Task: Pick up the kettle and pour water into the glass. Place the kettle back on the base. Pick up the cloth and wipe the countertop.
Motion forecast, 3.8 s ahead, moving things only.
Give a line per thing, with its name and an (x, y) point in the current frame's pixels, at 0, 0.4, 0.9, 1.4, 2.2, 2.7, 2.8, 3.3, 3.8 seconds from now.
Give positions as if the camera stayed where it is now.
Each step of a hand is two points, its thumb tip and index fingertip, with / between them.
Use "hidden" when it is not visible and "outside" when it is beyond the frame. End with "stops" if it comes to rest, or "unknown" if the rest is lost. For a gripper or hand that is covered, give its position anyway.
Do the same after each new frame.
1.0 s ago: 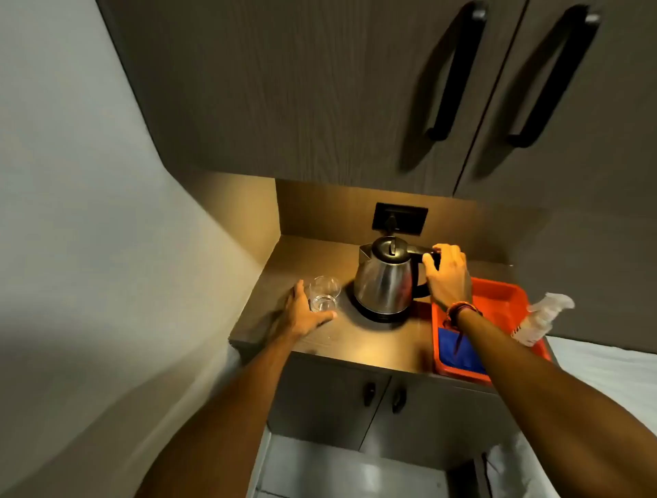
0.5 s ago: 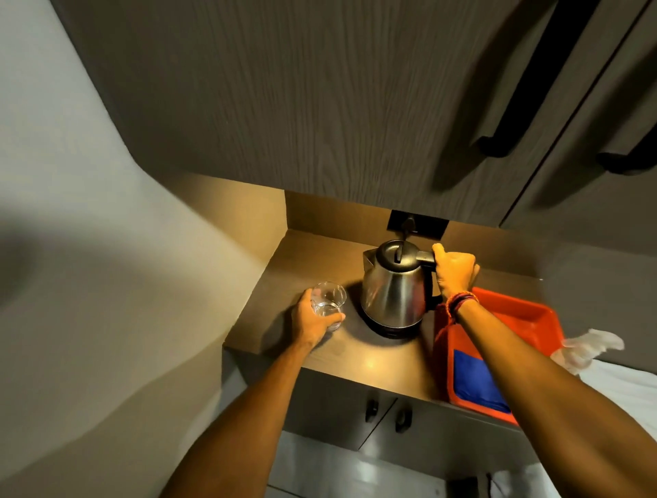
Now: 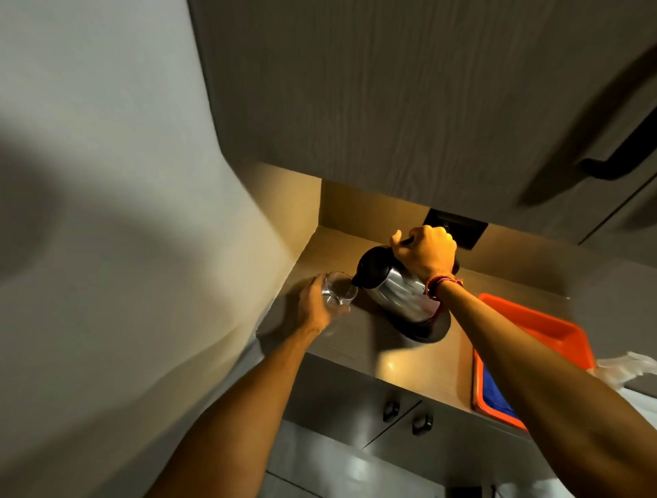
stainless steel kettle: (398, 286) (385, 282) (382, 281) (387, 281) (434, 293) stops
clear drinking glass: (338, 291) (329, 290) (330, 292) (333, 291) (362, 286) stops
blue cloth: (496, 395) (496, 395) (496, 395) (496, 395) (496, 395) (496, 395) (496, 395) (507, 362) (359, 344)
left hand: (348, 303)/(334, 281) (341, 306)/(324, 279) (342, 308)/(328, 277) (346, 307)/(330, 278) (375, 304)/(352, 278) (425, 303)/(412, 279) (468, 337)/(466, 320) (505, 369)/(493, 346) (362, 342)/(352, 344)
right hand: (397, 233)/(412, 256) (372, 234)/(391, 255) (365, 237)/(383, 255) (373, 235)/(392, 255) (486, 264)/(493, 285) (510, 308)/(503, 321) (510, 350)/(512, 357) (521, 359)/(513, 344) (387, 344)/(386, 332)

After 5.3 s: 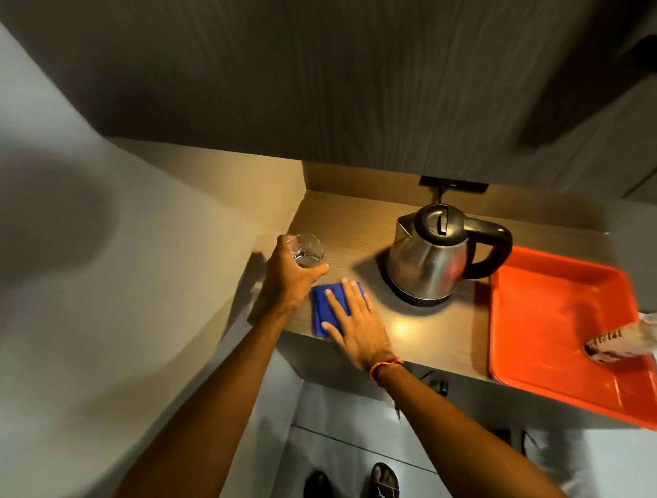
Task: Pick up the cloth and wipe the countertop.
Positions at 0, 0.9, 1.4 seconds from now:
clear drinking glass: (307, 253) (346, 270) (346, 270)
blue cloth: (334, 307) (394, 325) (486, 313)
left hand: (330, 266)/(300, 241) (368, 308)/(334, 307) (484, 317)/(466, 305)
right hand: (325, 323)/(333, 290) (414, 334)/(416, 328) (506, 313)/(533, 306)

